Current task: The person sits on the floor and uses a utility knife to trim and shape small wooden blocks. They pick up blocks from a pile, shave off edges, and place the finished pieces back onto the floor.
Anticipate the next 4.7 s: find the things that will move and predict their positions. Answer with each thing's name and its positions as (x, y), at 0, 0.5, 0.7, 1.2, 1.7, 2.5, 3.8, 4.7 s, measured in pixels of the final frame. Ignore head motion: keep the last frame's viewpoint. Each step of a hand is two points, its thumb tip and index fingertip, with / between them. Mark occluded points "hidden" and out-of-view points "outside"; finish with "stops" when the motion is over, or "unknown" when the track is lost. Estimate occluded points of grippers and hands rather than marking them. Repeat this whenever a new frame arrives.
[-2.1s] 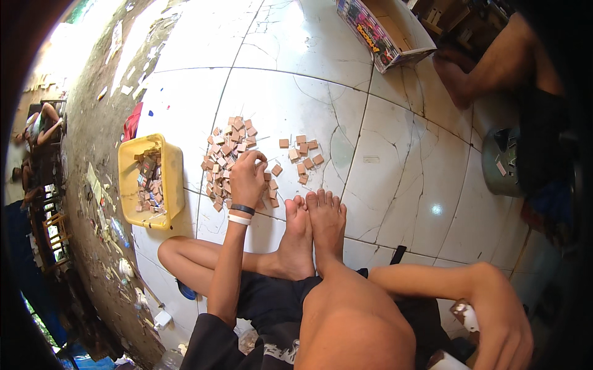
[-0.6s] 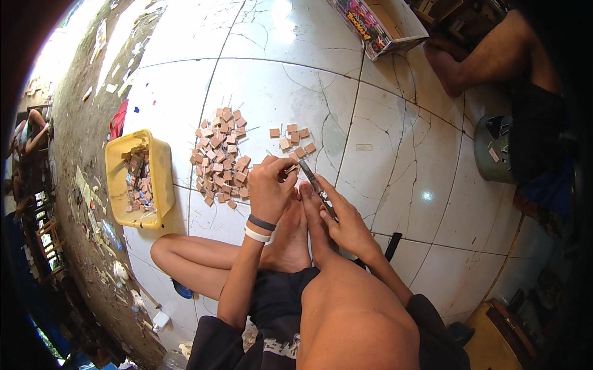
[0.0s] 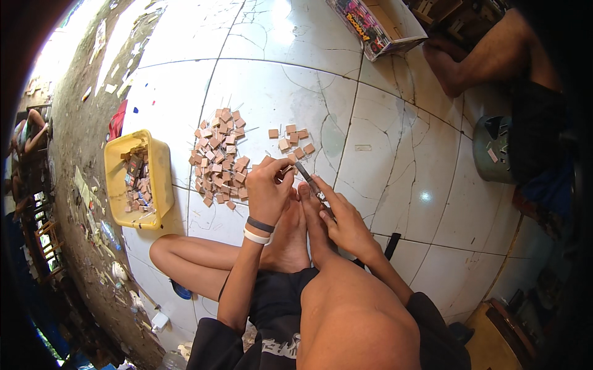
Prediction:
metal cutting tool: (314, 187) (312, 188) (314, 186) (305, 168) (318, 182) (317, 191) (311, 194) (327, 191)
small square wooden block: (288, 168) (286, 169) (287, 163) (282, 150) (278, 160) (285, 167) (289, 169) (284, 164)
left hand: (290, 170)/(291, 162) (287, 171)/(288, 162) (288, 166)/(289, 156) (282, 152)/(282, 142) (275, 159)/(281, 159) (282, 167)/(287, 167) (289, 167)/(290, 154) (286, 169)/(289, 162)
right hand: (323, 213)/(317, 175) (320, 211)/(315, 174) (315, 210)/(313, 173) (312, 195)/(308, 161) (328, 203)/(321, 169) (319, 212)/(318, 179) (313, 213)/(311, 178) (325, 216)/(323, 181)

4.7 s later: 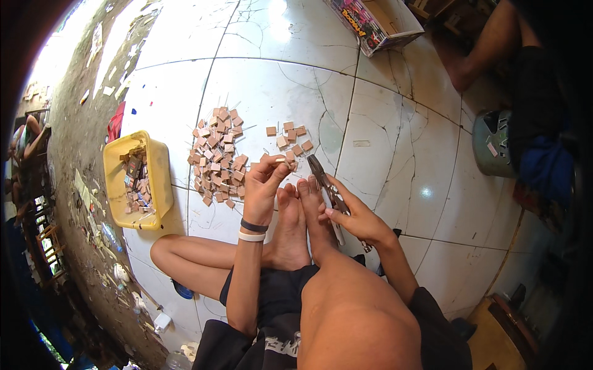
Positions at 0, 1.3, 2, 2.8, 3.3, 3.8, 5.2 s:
metal cutting tool: (326, 188) (322, 190) (343, 179) (336, 179) (334, 178) (315, 178) (311, 181)
small square wooden block: (283, 162) (296, 170) (269, 159) hidden hidden hidden hidden
left hand: (285, 166)/(287, 159) (296, 173)/(299, 166) (274, 164)/(269, 154) (280, 146)/(279, 133) (253, 170)/(255, 162) (281, 157)/(276, 153) (288, 159)/(288, 150)
right hand: (325, 213)/(322, 178) (322, 214)/(317, 195) (336, 194)/(340, 184) (330, 193)/(335, 185) (329, 193)/(334, 187) (315, 197)/(317, 182) (308, 202)/(317, 178)

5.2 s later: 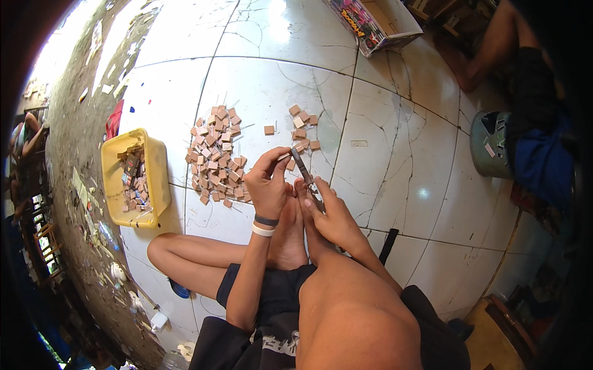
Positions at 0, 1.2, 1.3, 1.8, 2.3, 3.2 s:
metal cutting tool: (309, 180) (298, 181) (296, 183) (290, 176) (308, 178) (308, 177)
small square wooden block: (284, 155) (269, 154) (269, 151) (262, 151) (263, 151) (267, 151)
left hand: (285, 158)/(286, 149) (271, 155)/(269, 146) (269, 154)/(267, 145) (261, 154)/(259, 148) (260, 152)/(265, 152) (264, 153)/(269, 151)
right hand: (305, 201)/(314, 177) (293, 206)/(295, 187) (290, 208)/(287, 196) (293, 196)/(296, 171) (307, 193)/(309, 166) (309, 193)/(311, 168)

